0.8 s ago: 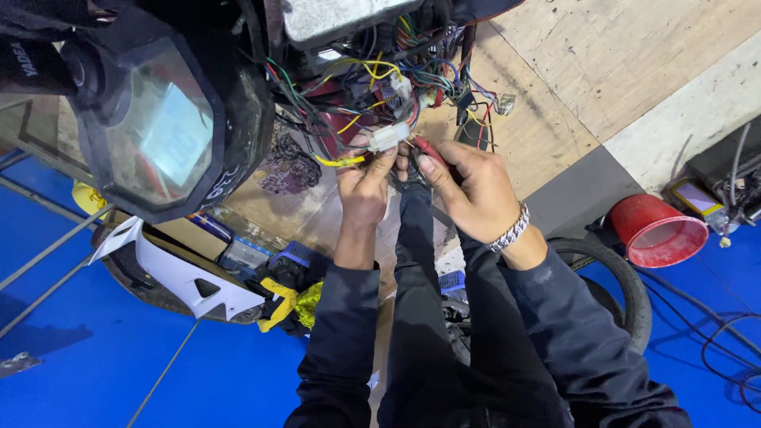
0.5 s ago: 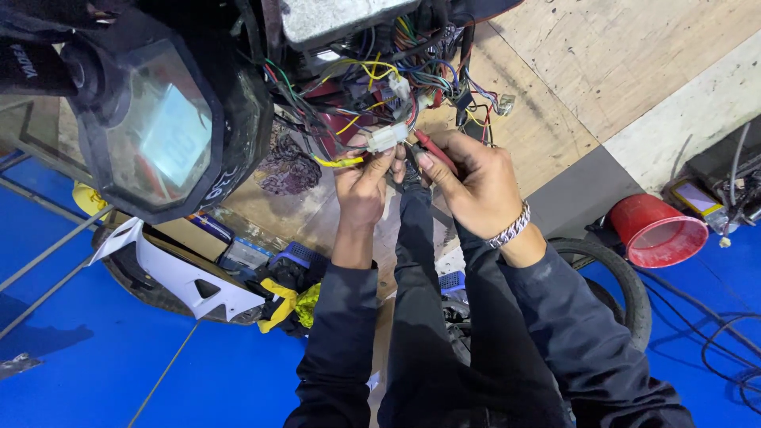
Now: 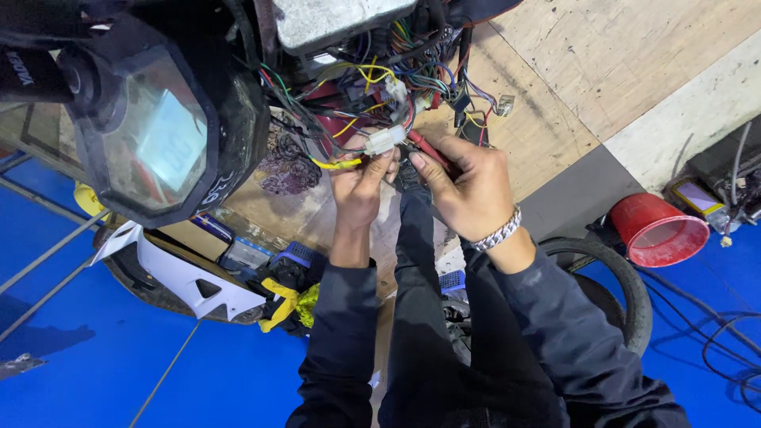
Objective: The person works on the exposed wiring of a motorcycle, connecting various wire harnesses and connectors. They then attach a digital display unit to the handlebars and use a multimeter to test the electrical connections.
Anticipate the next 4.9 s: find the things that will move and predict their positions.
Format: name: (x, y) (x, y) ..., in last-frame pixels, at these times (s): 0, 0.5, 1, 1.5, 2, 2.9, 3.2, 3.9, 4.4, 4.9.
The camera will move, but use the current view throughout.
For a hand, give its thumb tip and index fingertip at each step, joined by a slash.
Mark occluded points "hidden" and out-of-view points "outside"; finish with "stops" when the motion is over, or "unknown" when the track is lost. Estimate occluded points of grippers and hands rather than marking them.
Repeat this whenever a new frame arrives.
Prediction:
red multimeter test probe: (428, 149) (430, 154) (429, 150) (426, 147) (443, 149) (431, 125) (438, 131) (450, 145) (427, 122) (440, 116)
right hand: (410, 150)/(409, 138) (410, 155)/(406, 146) (418, 156)/(411, 142) (406, 145)/(402, 127) (394, 146)/(402, 145) (415, 133)/(420, 127) (415, 136)/(428, 143) (414, 141)/(423, 141) (406, 133)/(415, 128) (400, 127)/(410, 144)

